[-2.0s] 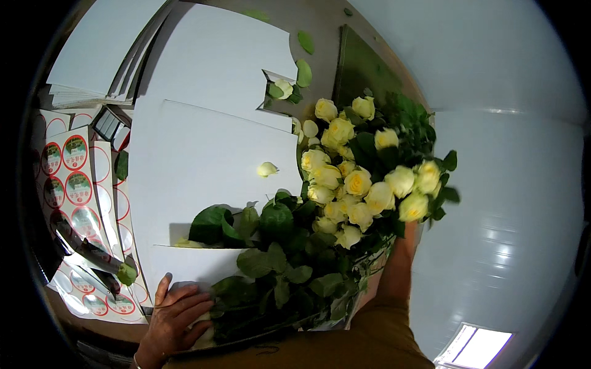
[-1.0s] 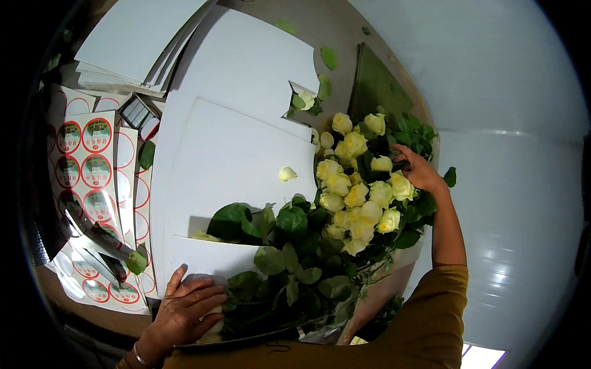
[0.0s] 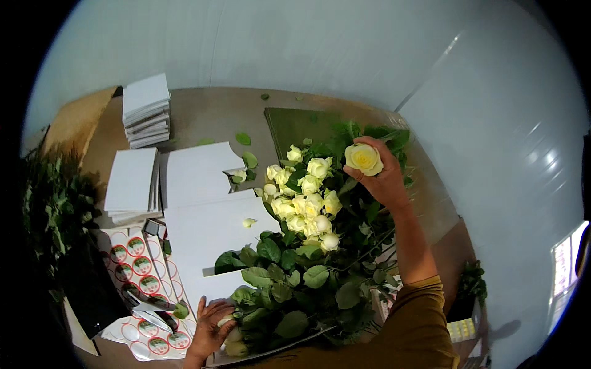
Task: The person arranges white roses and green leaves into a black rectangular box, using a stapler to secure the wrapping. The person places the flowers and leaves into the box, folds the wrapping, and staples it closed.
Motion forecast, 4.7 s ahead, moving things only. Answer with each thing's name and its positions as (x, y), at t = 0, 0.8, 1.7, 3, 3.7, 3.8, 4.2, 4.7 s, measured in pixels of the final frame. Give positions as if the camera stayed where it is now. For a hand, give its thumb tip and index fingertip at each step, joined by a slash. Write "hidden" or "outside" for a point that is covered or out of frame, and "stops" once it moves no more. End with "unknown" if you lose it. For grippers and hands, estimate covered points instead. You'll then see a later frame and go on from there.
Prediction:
black and white cardboard wrapper: (259, 309) (252, 308) (254, 317) (244, 301) (253, 304) stops
pale yellow rose with leafy stem: (364, 159) (489, 114) (223, 307) (228, 318) hidden hidden hidden hidden
left hand: (237, 325)/(233, 312) (235, 321)/(232, 308) (236, 323)/(224, 295) (239, 331)/(231, 304) (244, 339)/(235, 317) stops
right hand: (347, 169)/(357, 143) (471, 126)/(480, 106) (244, 296)/(235, 283) (316, 135)/(315, 138) (320, 155)/(325, 165) (320, 161)/(324, 165) (323, 175)/(307, 161) (345, 167)/(338, 160)

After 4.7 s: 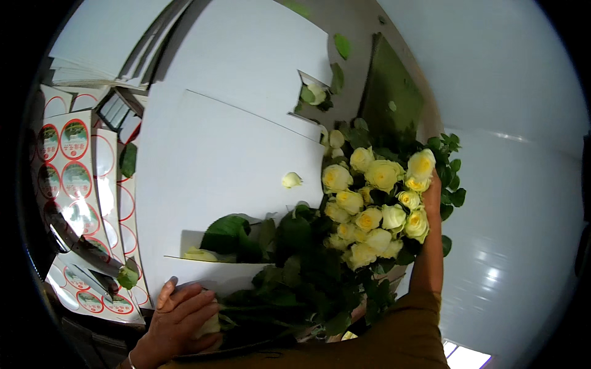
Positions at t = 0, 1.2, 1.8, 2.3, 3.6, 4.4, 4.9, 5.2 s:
black and white cardboard wrapper: (240, 292) (240, 290) (242, 288) (243, 305) (236, 322) (252, 305) (226, 311) (240, 312)
pale yellow rose with leafy stem: hidden (396, 173) (466, 151) (572, 261) (209, 274) (204, 275) hidden hidden
bunch of pale roses with green leaves: (279, 300) (279, 300) (279, 300) (279, 300) (279, 300) (266, 306) (261, 332) (261, 332)
left hand: (217, 337)/(213, 309) (215, 335)/(212, 305) (212, 328)/(212, 300) (209, 324)/(214, 299) (213, 324)/(221, 286) (212, 322)/(208, 279) (157, 285)/(146, 257) (220, 307)/(221, 254)
right hand: (413, 177)/(414, 165) (396, 173)/(387, 148) (452, 158)/(458, 146) (567, 266)/(572, 254) (232, 273)/(220, 249) (252, 235)/(241, 217) (239, 317)/(215, 283) (273, 355)/(248, 328)

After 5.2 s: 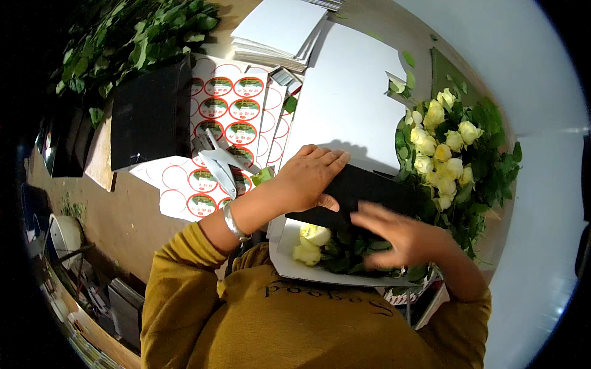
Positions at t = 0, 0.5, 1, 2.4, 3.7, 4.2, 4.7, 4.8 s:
silver plier stapler: (221, 163) (221, 163) (221, 163) (220, 157) (291, 235) (255, 266) (417, 253) (415, 249)
black and white cardboard wrapper: (351, 212) (342, 221) (338, 229) (355, 220) (350, 227) (354, 230) (354, 221) (353, 222)
left hand: (335, 207)/(348, 153) (336, 207)/(347, 162) (340, 203)/(351, 160) (344, 216)/(362, 168) (345, 222)/(372, 177) (343, 219)/(371, 175) (327, 210)/(359, 166) (325, 210)/(357, 166)
right hand: (370, 259)/(356, 222) (355, 270)/(352, 260) (339, 226)/(352, 210) (228, 208)/(234, 180) (266, 235)/(267, 240) (248, 285)/(269, 265) (412, 277)/(420, 257) (414, 272)/(419, 251)

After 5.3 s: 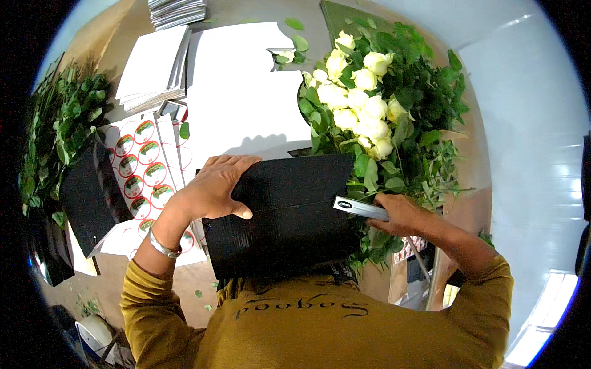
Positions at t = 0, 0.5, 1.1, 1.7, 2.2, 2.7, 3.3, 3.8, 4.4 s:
silver plier stapler: (361, 208) (360, 206) (359, 209) (246, 110) (256, 107) stops
left hand: (247, 216)/(258, 159) (249, 213)/(260, 156) (246, 217)/(258, 158) (256, 211)/(257, 162) (331, 184)/(329, 152) (320, 177)/(318, 158) (338, 172)/(314, 166) (332, 172)/(322, 155) (323, 173)/(308, 168)
right hand: (370, 223)/(379, 208) (367, 224)/(378, 209) (378, 226)/(378, 208) (265, 127)/(267, 98) (300, 127)/(295, 120) (306, 146)/(305, 143) (316, 147)/(315, 147) (324, 163)/(315, 158) (331, 167)/(326, 167)

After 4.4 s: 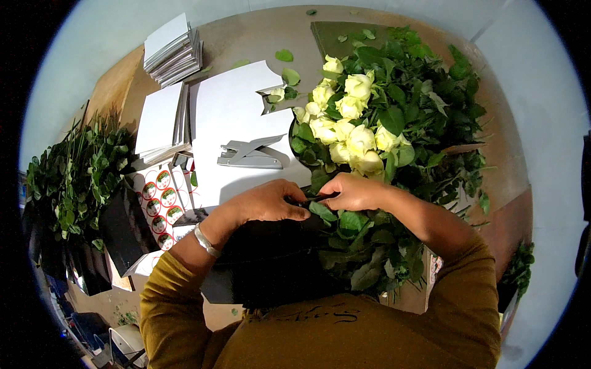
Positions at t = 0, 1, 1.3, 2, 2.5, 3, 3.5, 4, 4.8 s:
silver plier stapler: (250, 154) (250, 154) (250, 154) (250, 154) (321, 129) (348, 205) (344, 198) (405, 265) (335, 308)
black and white cardboard wrapper: (263, 251) (258, 252) (257, 250) (256, 246) (260, 250) (255, 252) (256, 252) (257, 258) (236, 278)
bunch of pale roses with green leaves: (360, 249) (358, 251) (357, 247) (352, 236) (356, 238) (350, 241) (355, 242) (356, 241) (354, 270)
left hand: (307, 216)/(298, 210) (304, 213)/(298, 212) (306, 209)/(301, 206) (305, 206)/(302, 208) (306, 206)/(302, 208) (303, 203)/(300, 206) (305, 203)/(302, 205) (307, 200)/(297, 202) (296, 234)/(298, 228)
right hand: (320, 208)/(319, 207) (319, 213)/(331, 209) (319, 209)/(328, 207) (264, 165)/(262, 139) (329, 168)/(314, 142) (387, 214)/(362, 182) (371, 206)/(364, 184) (395, 297)/(386, 275) (314, 329)/(323, 308)

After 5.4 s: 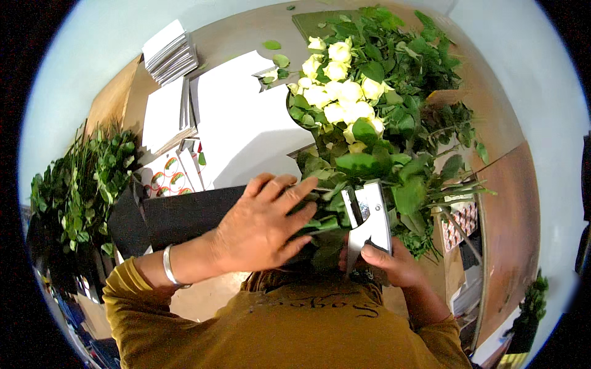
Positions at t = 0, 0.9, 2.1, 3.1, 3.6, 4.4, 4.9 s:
silver plier stapler: (368, 226) (395, 210) (350, 187) (361, 222) (88, 267) (170, 178) hidden
black and white cardboard wrapper: (226, 226) (231, 215) (222, 207) (253, 225) (139, 283) (124, 228) (127, 222)
bunch of pale roses with green leaves: (360, 189) (347, 210) (334, 216) (364, 184) (44, 213) (84, 188) (87, 178)
left hand: (304, 241)/(310, 210) (300, 205)/(301, 201) (285, 192)/(288, 183) (213, 218)/(218, 200) (154, 328)/(104, 259) (97, 232)/(106, 223) (97, 227)/(107, 218)
right hand: (363, 249)/(347, 240) (394, 238)/(400, 206) (383, 187)/(376, 164) (352, 232)/(350, 205) (132, 287)/(130, 254) (172, 189)/(185, 178) (142, 200)/(158, 188)

